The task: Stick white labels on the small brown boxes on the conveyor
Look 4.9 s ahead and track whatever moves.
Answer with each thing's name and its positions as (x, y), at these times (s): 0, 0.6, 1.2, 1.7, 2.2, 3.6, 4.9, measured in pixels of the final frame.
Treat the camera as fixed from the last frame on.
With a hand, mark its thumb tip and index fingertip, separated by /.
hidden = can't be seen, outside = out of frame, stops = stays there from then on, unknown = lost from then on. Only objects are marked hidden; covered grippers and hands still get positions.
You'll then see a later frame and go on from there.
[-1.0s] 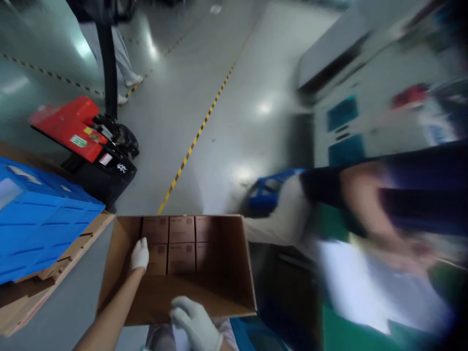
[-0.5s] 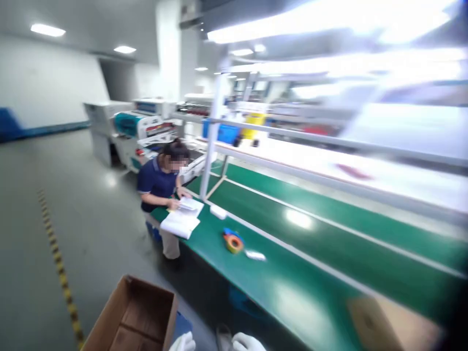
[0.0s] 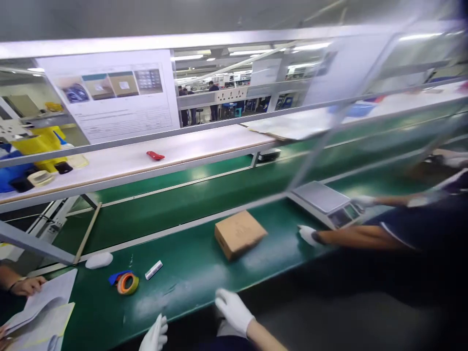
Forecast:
small brown cardboard box: (240, 234) (236, 240) (217, 236) stops
white label backing strip: (154, 270) (157, 268) (176, 250) (196, 245) (195, 249) (197, 262) (194, 263)
left hand: (179, 307)/(178, 305) (155, 266)/(154, 262) (174, 250)/(176, 246) (193, 242)/(193, 239) (195, 243)/(197, 241) (192, 251)/(190, 257) (189, 251)/(186, 258)
right hand: (224, 283)/(221, 285) (236, 222)/(242, 218) (200, 231)/(203, 224) (200, 237)/(199, 236) (199, 238)/(198, 241) (215, 231)/(215, 235) (217, 236)/(223, 234)

